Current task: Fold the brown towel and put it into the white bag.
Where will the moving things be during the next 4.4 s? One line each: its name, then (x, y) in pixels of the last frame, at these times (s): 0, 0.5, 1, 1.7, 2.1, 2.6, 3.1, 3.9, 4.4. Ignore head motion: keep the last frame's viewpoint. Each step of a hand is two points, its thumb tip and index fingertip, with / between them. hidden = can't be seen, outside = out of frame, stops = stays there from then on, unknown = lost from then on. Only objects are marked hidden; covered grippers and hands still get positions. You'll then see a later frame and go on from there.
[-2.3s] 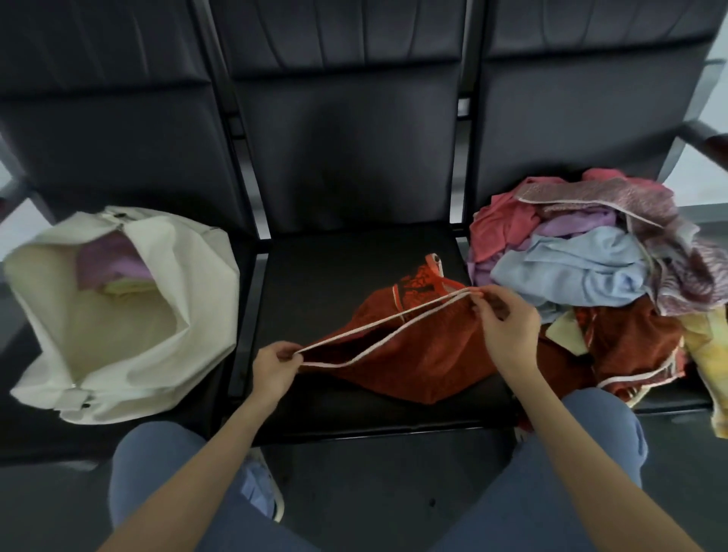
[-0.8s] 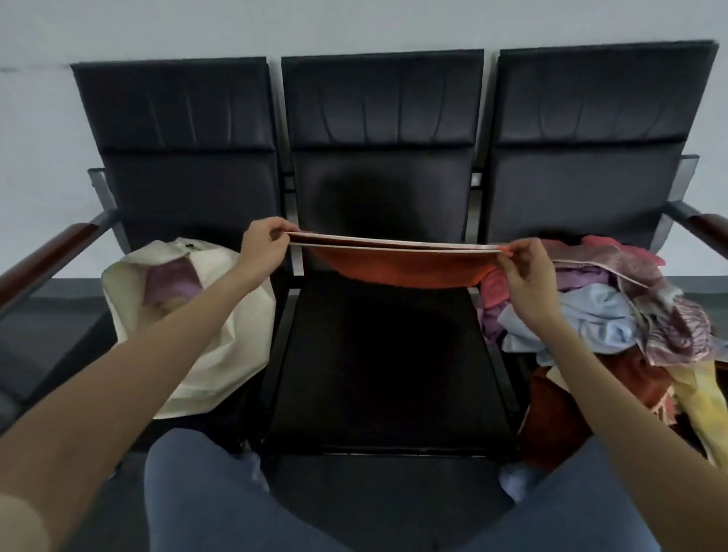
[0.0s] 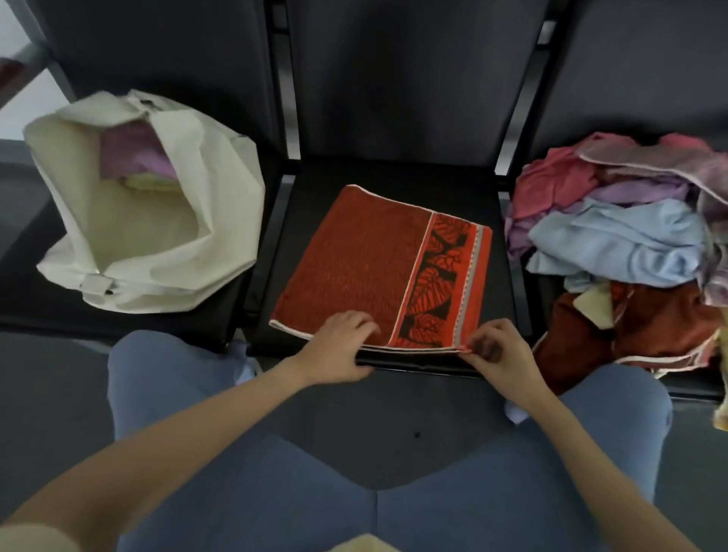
brown towel with orange leaf border: (381, 271) (382, 267) (396, 279) (390, 291) (385, 292) (392, 294) (393, 312) (392, 289) (392, 289)
left hand: (369, 368)/(374, 336) (439, 335)/(439, 324) (437, 350)/(438, 350) (353, 332)/(349, 346) (335, 330)/(313, 348) (345, 329)/(334, 339) (343, 345)/(346, 333) (372, 306)/(373, 281) (355, 330)/(367, 309)
right hand: (462, 355)/(468, 350) (479, 284)/(483, 285) (491, 241)/(499, 254) (390, 213)/(388, 218) (378, 239)/(382, 241) (411, 346)/(426, 353) (435, 361)/(441, 345) (419, 312)/(433, 292) (428, 346)/(410, 299)

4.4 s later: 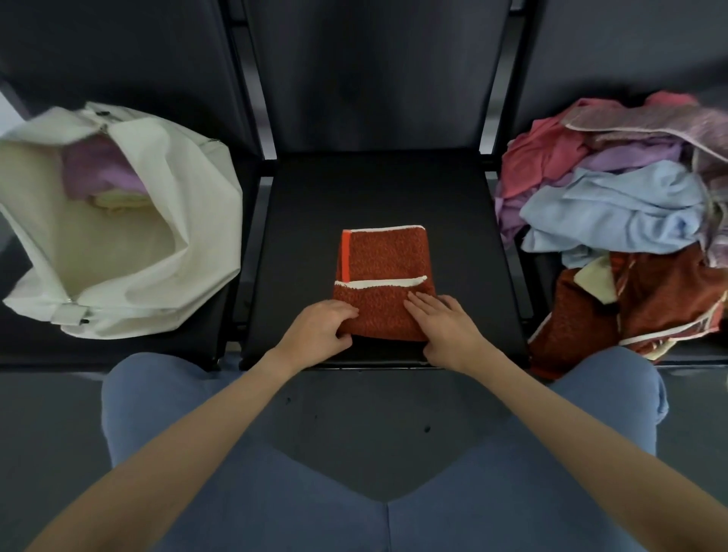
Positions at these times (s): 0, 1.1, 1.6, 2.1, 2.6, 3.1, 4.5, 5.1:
brown towel with orange leaf border: (383, 285) (386, 289) (282, 245) (84, 219) (36, 232) (103, 162) (99, 120) (114, 142)
left hand: (350, 331)/(360, 308) (359, 292)/(332, 293) (242, 249)/(234, 248) (73, 227)/(58, 224) (32, 233)/outside (82, 159)/(70, 163) (86, 126)/(89, 124) (101, 144)/(90, 162)
right hand: (427, 340)/(404, 293) (410, 291)/(432, 287) (314, 252)/(324, 239) (136, 207)/(157, 220) (163, 200)/(183, 170) (156, 127)/(179, 152) (142, 101)/(167, 130) (151, 128)/(171, 148)

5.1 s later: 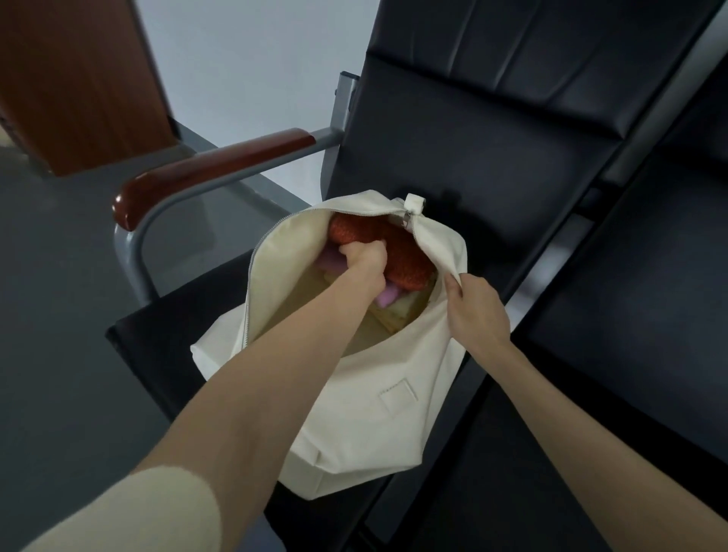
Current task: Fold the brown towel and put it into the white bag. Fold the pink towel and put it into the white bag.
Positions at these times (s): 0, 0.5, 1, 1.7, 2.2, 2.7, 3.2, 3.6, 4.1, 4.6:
brown towel with orange leaf border: (390, 247) (368, 249) stops
left hand: (381, 245)/(355, 248) (418, 311)/(408, 284) outside outside outside outside outside outside/(504, 523) outside outside
right hand: (449, 272)/(454, 303) (494, 360)/(508, 333) outside unknown

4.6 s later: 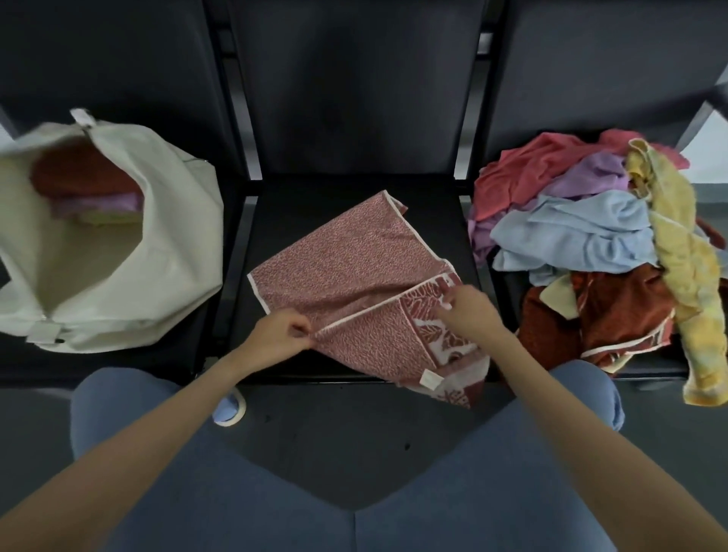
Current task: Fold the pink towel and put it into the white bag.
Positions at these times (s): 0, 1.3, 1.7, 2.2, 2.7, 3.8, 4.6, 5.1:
pink speckled towel with leaf border: (364, 290) (387, 307) (387, 305) (389, 315) (388, 318) (394, 245) (357, 237) (367, 167)
left hand: (315, 344)/(315, 340) (368, 293)/(370, 281) (368, 265)/(360, 272) (407, 262)/(413, 255) (411, 264)/(414, 256) (260, 155)/(254, 152) (196, 61)/(228, 65) (211, 150)/(236, 148)
right hand: (431, 310)/(448, 316) (434, 306)/(429, 295) (436, 308)/(431, 296) (429, 271)/(429, 265) (426, 266)/(426, 256) (554, 190)/(553, 189) (524, 131)/(524, 136) (503, 190)/(510, 184)

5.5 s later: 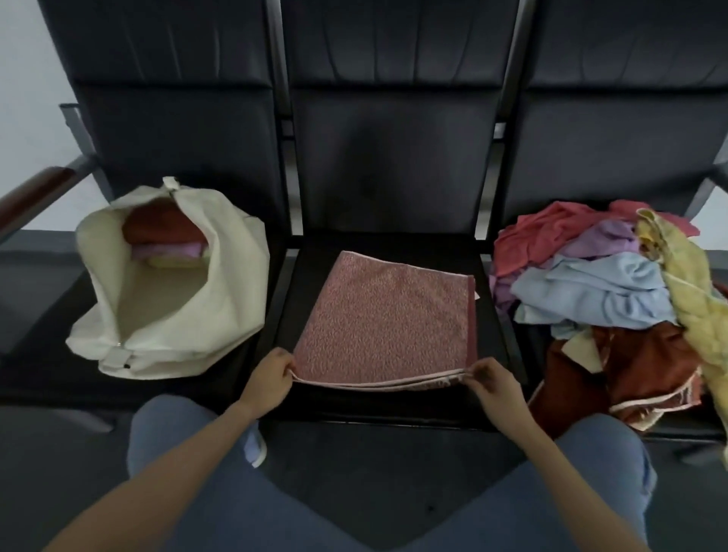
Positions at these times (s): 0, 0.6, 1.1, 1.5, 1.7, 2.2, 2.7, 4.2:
pink speckled towel with leaf border: (390, 322) (387, 322) (388, 318) (410, 335) (405, 332) (383, 348) (381, 342) (393, 336)
left hand: (280, 379)/(292, 380) (446, 397)/(443, 373) (451, 370)/(440, 374) (452, 388)/(446, 392) (420, 393)/(419, 394) (343, 393)/(341, 399) (335, 374)/(314, 383) (375, 347)/(372, 329)
right hand: (466, 381)/(470, 377) (464, 395)/(464, 380) (465, 295)/(470, 308) (486, 281)/(493, 286) (458, 264)/(466, 267) (379, 265)/(387, 271) (396, 319)/(402, 317) (425, 351)/(431, 347)

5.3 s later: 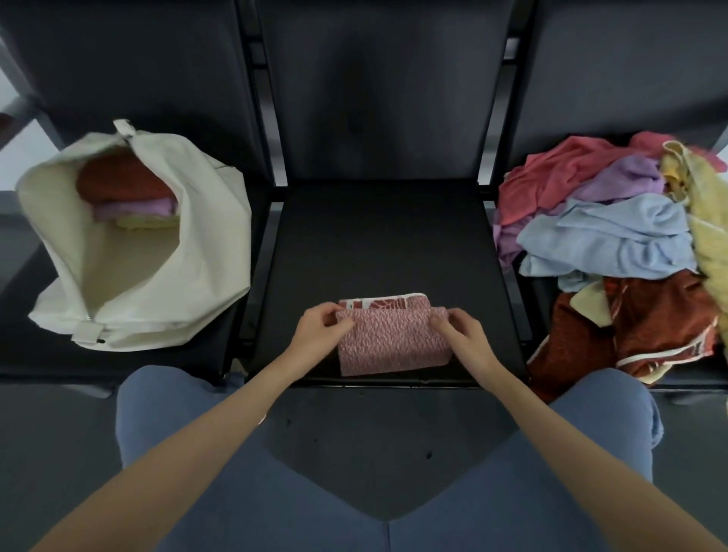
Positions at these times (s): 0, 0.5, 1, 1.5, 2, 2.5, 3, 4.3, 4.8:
pink speckled towel with leaf border: (391, 336) (387, 324) (322, 300) (126, 227) (116, 205) (76, 170) (109, 196) (97, 162) (111, 167)
white zippered bag: (139, 244) (139, 244) (139, 244) (139, 244) (155, 262) (163, 265) stops
left hand: (351, 322)/(355, 320) (368, 316)/(340, 307) (296, 297)/(284, 296) (87, 221)/(66, 201) (30, 191)/(8, 188) (11, 127)/(25, 145) outside/(18, 123) (16, 130)/(32, 137) (6, 130)/(26, 147)
right hand: (429, 319)/(430, 324) (414, 316)/(432, 305) (344, 288)/(354, 282) (149, 223)/(169, 185) (115, 197)/(125, 184) (74, 176)/(101, 166) (103, 199)/(116, 197) (93, 170)/(111, 172) (121, 202)/(100, 170)

